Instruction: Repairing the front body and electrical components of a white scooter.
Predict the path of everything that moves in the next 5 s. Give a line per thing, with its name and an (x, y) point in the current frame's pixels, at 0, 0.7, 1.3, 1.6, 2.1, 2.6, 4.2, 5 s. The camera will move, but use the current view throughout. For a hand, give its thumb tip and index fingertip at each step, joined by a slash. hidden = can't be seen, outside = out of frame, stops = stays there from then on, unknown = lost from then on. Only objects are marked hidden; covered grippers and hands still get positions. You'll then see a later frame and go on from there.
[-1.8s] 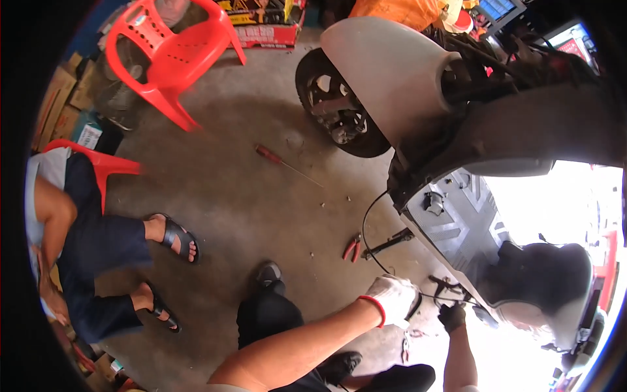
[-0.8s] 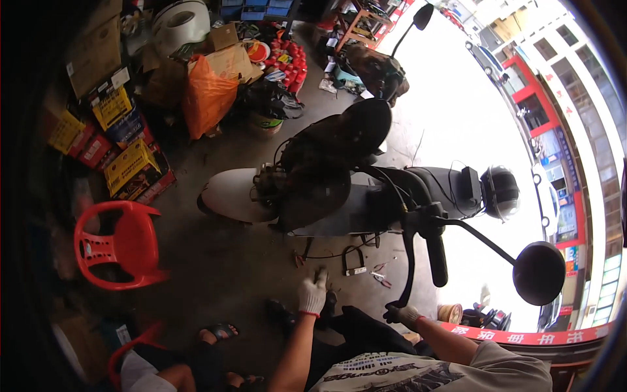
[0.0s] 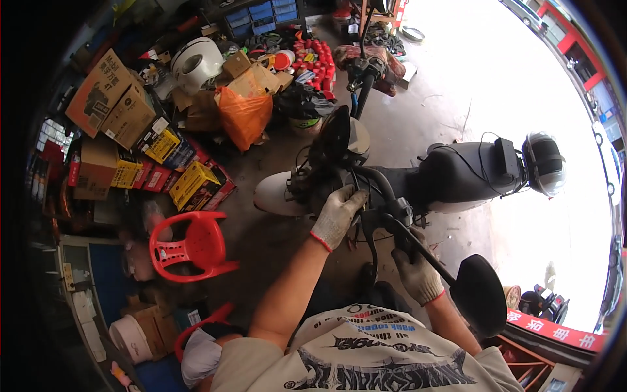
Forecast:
left hand: (366, 192)/(370, 199) (356, 199)/(358, 204) (361, 220)/(358, 221) (366, 222)/(362, 221) (366, 221)/(362, 219) (366, 222)/(360, 222) (327, 207)/(337, 221) (269, 258)/(270, 260)
right hand: (400, 254)/(408, 230) (402, 256)/(413, 235) (405, 257)/(417, 235) (378, 273)/(386, 257) (386, 253)/(382, 254) (385, 252)/(381, 255) (355, 182)/(357, 176) (349, 186)/(352, 176)

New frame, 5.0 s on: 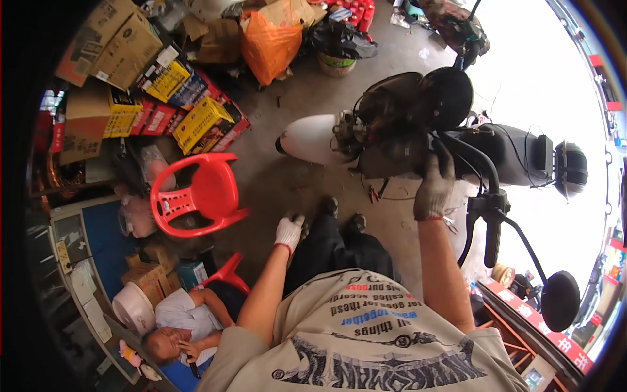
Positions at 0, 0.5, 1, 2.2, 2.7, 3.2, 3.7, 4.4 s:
black brake cable: hidden hidden hidden (360, 190) (362, 190) (361, 190) (373, 221) (375, 215)
left hand: (302, 216)/(302, 218) (292, 163)/(292, 164) (315, 136)/(321, 123) (339, 120)/(349, 116) (343, 116)/(353, 112) (351, 115)/(362, 114) (353, 122)/(358, 122) (385, 124)/(389, 120)
right hand: (433, 155)/(434, 143) (375, 217)/(374, 213) (357, 218)/(360, 217) (359, 203)/(361, 205) (357, 186)/(358, 184) (361, 182)/(361, 179) stops

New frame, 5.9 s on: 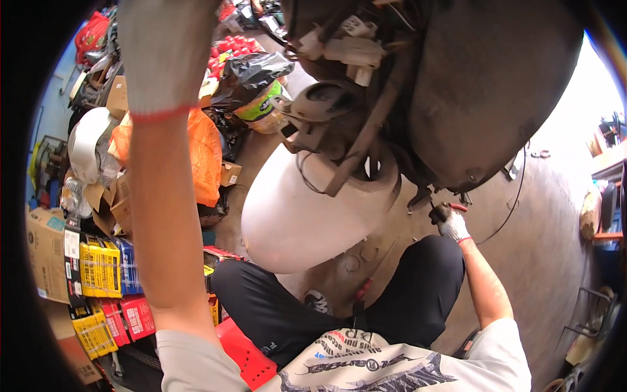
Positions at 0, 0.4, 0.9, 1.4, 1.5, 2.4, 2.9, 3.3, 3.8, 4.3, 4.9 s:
black brake cable: (480, 242) (479, 248) (477, 258) (489, 261) (491, 261) (482, 263) (479, 262) (486, 252) (500, 262) (508, 258) (504, 251)
left hand: (201, 11)/outside (278, 102)/(286, 85) (282, 102)/(286, 90) (283, 93)/(288, 90) (286, 93)/(291, 91) (286, 89)/(301, 94) (286, 84)/(302, 89) (287, 85)/(304, 87) (326, 111)/(337, 102) (355, 90)/(360, 91) (335, 113)/(344, 99)
right hand: (438, 216)/(436, 214) (430, 215)/(428, 213) (431, 223)/(429, 218) (430, 216)/(423, 213) (430, 210)/(424, 207) (436, 230)/(432, 223) (432, 223)/(429, 214) (440, 208)/(437, 201) (439, 204)/(438, 202) (444, 209)/(439, 198) (441, 202)/(444, 199)

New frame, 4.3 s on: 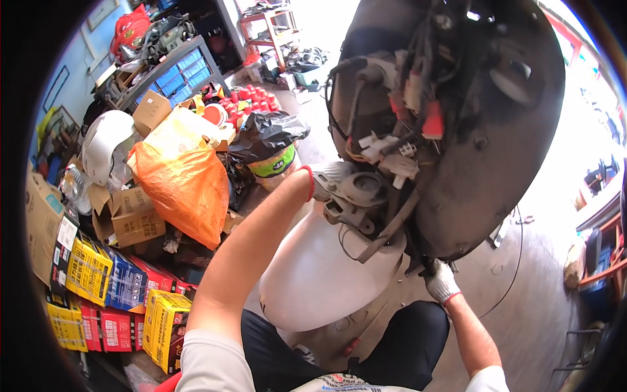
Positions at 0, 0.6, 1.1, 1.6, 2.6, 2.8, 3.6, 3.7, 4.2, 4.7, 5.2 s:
black brake cable: (488, 312) (483, 306) (478, 306) (481, 308) (482, 299) (476, 305) (475, 299) (474, 298) (471, 293) (472, 288) (457, 303)
left hand: (363, 167)/(365, 168) (345, 187)/(352, 174) (346, 170)/(355, 154) (355, 184)/(366, 169) (367, 159)/(366, 144) (370, 158)/(362, 144) (361, 149)/(353, 131) (367, 151)/(360, 132) (375, 149)/(368, 124) (376, 143)/(368, 130) (377, 147)/(374, 125)
right hand: (428, 274)/(424, 264) (425, 267)/(427, 264) (421, 268)/(424, 260) (419, 265)/(422, 262) (415, 270)/(415, 267) (419, 279)/(418, 277) (414, 273)/(412, 272) (411, 270)/(409, 267) (416, 274)/(415, 272) (420, 272)/(417, 267) (528, 257)/(510, 245)

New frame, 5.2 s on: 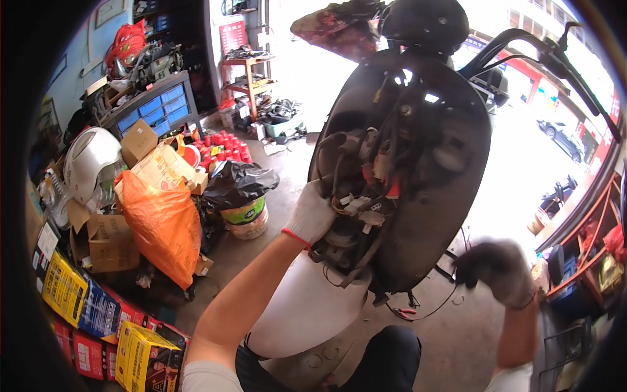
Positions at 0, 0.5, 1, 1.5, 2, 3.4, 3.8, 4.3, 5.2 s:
left hand: (353, 202)/(351, 185) (355, 200)/(353, 183) (335, 197)/(343, 183) (334, 199)/(339, 187) (352, 197)/(335, 178) (354, 195)/(346, 179) (356, 195)/(350, 179) (350, 191)/(343, 173) (327, 194)/(329, 184)
right hand: (473, 270)/(457, 263) (375, 144)/(372, 130) (392, 128)/(393, 116) (400, 110)/(397, 104) (396, 105)/(401, 104) (475, 76)/(458, 59) (472, 72)/(453, 58) (477, 72)/(456, 51) (473, 74)/(477, 49)

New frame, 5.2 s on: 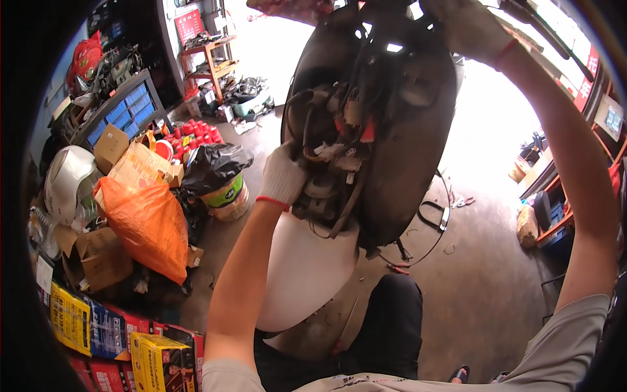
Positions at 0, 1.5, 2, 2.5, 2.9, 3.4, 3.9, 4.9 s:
black brake cable: (409, 265) (421, 252) (423, 243) (414, 248) (411, 249) (408, 248) (413, 244) (419, 239)
left hand: (303, 156)/(304, 147) (296, 151)/(302, 138) (281, 152)/(283, 141) (253, 157)/(260, 145) (252, 160)/(252, 141) (275, 159)/(268, 136) (276, 154)/(281, 145) (288, 169)/(289, 142)
right hand: (434, 25)/(436, 3) outside (521, 124)/(522, 116) (423, 231)/(428, 228) (408, 215)/(409, 208) (399, 231)/(396, 231) (382, 253)/(378, 257) (376, 257)/(377, 257)

